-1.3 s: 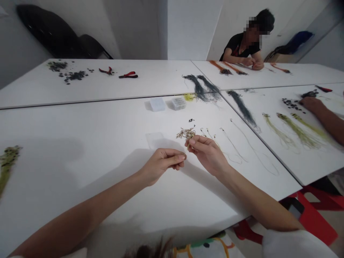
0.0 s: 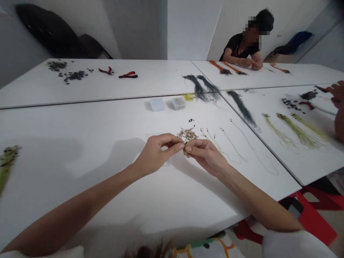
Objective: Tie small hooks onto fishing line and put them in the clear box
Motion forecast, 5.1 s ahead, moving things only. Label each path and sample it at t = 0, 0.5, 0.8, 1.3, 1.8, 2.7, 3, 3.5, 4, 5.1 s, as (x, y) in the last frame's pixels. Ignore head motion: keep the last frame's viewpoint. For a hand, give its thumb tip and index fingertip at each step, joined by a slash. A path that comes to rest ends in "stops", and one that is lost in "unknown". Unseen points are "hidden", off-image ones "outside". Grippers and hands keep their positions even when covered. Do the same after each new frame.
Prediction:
green fishing line with hook: (185, 148) (183, 148) (183, 147) (186, 146) (186, 146) (183, 147) (180, 151) (171, 165) (171, 170) (160, 161)
left hand: (185, 146)/(186, 148) (184, 146)/(186, 149) (180, 143)/(182, 146) (186, 151)/(192, 152) (187, 150)/(190, 155) (184, 154)/(188, 156) (170, 151)/(171, 145) (167, 166)/(177, 162) (170, 170)/(178, 169) (161, 164)/(164, 165)
right hand: (187, 150)/(187, 152) (185, 151)/(186, 153) (185, 150)/(186, 153) (188, 145)/(189, 151) (187, 145)/(189, 149) (184, 149)/(186, 156) (181, 155)/(181, 158) (174, 168)/(173, 168) (173, 173)/(175, 169) (162, 168)/(158, 164)

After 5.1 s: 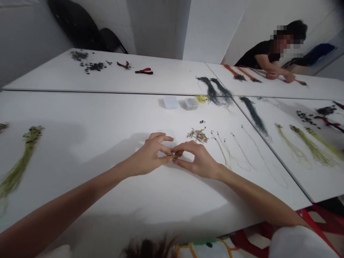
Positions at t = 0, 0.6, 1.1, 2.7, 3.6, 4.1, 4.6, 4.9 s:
left hand: (174, 158)/(176, 160) (172, 157)/(172, 160) (172, 155)/(174, 157) (175, 151)/(171, 157) (175, 150)/(171, 158) (172, 151)/(171, 154) stops
right hand: (176, 163)/(172, 158) (175, 155)/(171, 160) (177, 153)/(174, 156) (178, 152)/(175, 155) stops

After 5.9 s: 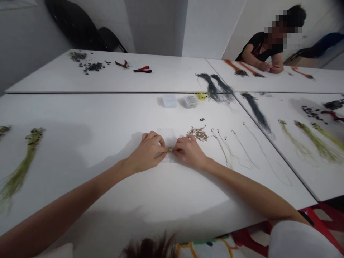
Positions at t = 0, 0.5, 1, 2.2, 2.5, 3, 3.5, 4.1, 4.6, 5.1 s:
left hand: (166, 152)/(170, 154) (168, 158)/(172, 155) (167, 157)/(172, 155) (165, 158)/(172, 152) (167, 157)/(172, 147) (171, 149)/(175, 142) (164, 136)/(168, 132) (159, 132)/(162, 128) (167, 134)/(170, 132) (171, 136)/(174, 134)
right hand: (177, 151)/(176, 155) (176, 151)/(175, 154) (176, 155)/(175, 158) (177, 157)/(173, 153) (192, 149)/(188, 144) (241, 126)/(239, 127) (235, 131)/(234, 133) (228, 137)/(227, 139) (234, 126)/(232, 128) (228, 128)/(228, 129)

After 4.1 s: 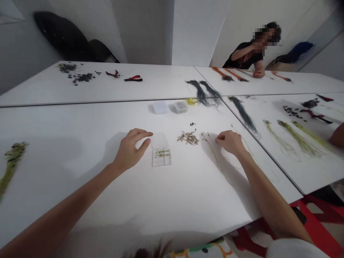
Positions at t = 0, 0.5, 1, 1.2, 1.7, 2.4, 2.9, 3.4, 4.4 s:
green fishing line with hook: (221, 154) (221, 154) (221, 154) (221, 154) (221, 154) (221, 154) (217, 152) (202, 149) (209, 144)
green fishing line with hook: (229, 154) (231, 147) (229, 149) (228, 149) (227, 150) hidden hidden hidden hidden
left hand: (149, 140)/(152, 136) (157, 142)/(160, 139) (161, 143)/(165, 141) (161, 144)/(165, 141) (161, 144)/(165, 142) (159, 145)/(162, 143) (159, 145)/(162, 143) (195, 143)/(195, 144) (184, 142)/(189, 143)
right hand: (218, 140)/(217, 143) (221, 129)/(220, 131) (216, 132)/(216, 132) (214, 133)/(216, 132) (215, 134)/(214, 133) (206, 135)/(204, 136) (207, 138)/(204, 139) (196, 141)/(196, 142) (208, 137)/(208, 138)

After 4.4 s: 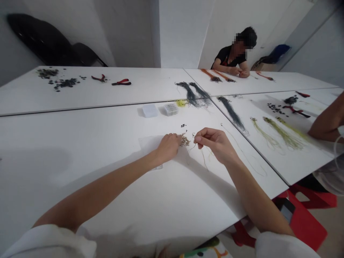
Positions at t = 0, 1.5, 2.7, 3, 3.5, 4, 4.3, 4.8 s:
green fishing line with hook: (198, 146) (180, 149) (177, 155) (175, 156) (177, 153) (176, 152) (176, 152) (177, 157)
small tan rig sleeve: hidden (177, 142) (179, 144) (178, 144) (177, 145) (173, 143) (174, 147) (176, 154)
left hand: (176, 145)/(181, 146) (178, 141)/(182, 139) (179, 148)/(182, 146) (178, 145)/(180, 148) (176, 146)/(178, 148) (174, 144)/(174, 149) (173, 146)/(173, 151) (177, 154)/(178, 160)
right hand: (197, 139)/(197, 140) (184, 148)/(183, 148) (183, 147)/(183, 149) (181, 151)/(181, 149) (180, 150)/(181, 153) (180, 153)/(180, 154) (181, 156)/(179, 156) (180, 158)/(180, 159)

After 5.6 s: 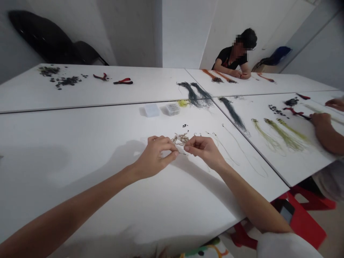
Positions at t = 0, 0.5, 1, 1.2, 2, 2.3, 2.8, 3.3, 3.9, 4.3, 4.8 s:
green fishing line with hook: (181, 153) (180, 151) (182, 157) (181, 156) (183, 159) (181, 156) (180, 156) (181, 164) (179, 173) (178, 178) (178, 176)
left hand: (177, 152)/(177, 158) (176, 151)/(175, 157) (181, 157)/(180, 163) (180, 154)/(180, 161) (182, 158)/(182, 169) (180, 158)/(184, 164) (178, 153)/(179, 159) (179, 163)/(178, 163) (179, 176)/(180, 170) (177, 179)/(181, 178) (177, 175)/(183, 173)
right hand: (185, 150)/(186, 151) (186, 150)/(187, 153) (185, 155)/(185, 158) (184, 157)/(184, 159) (187, 161)/(189, 162) (188, 155)/(185, 151) (187, 156)/(186, 159) (188, 165)/(186, 165) (183, 177)/(180, 176) (182, 183)/(180, 183) (183, 179)/(180, 180)

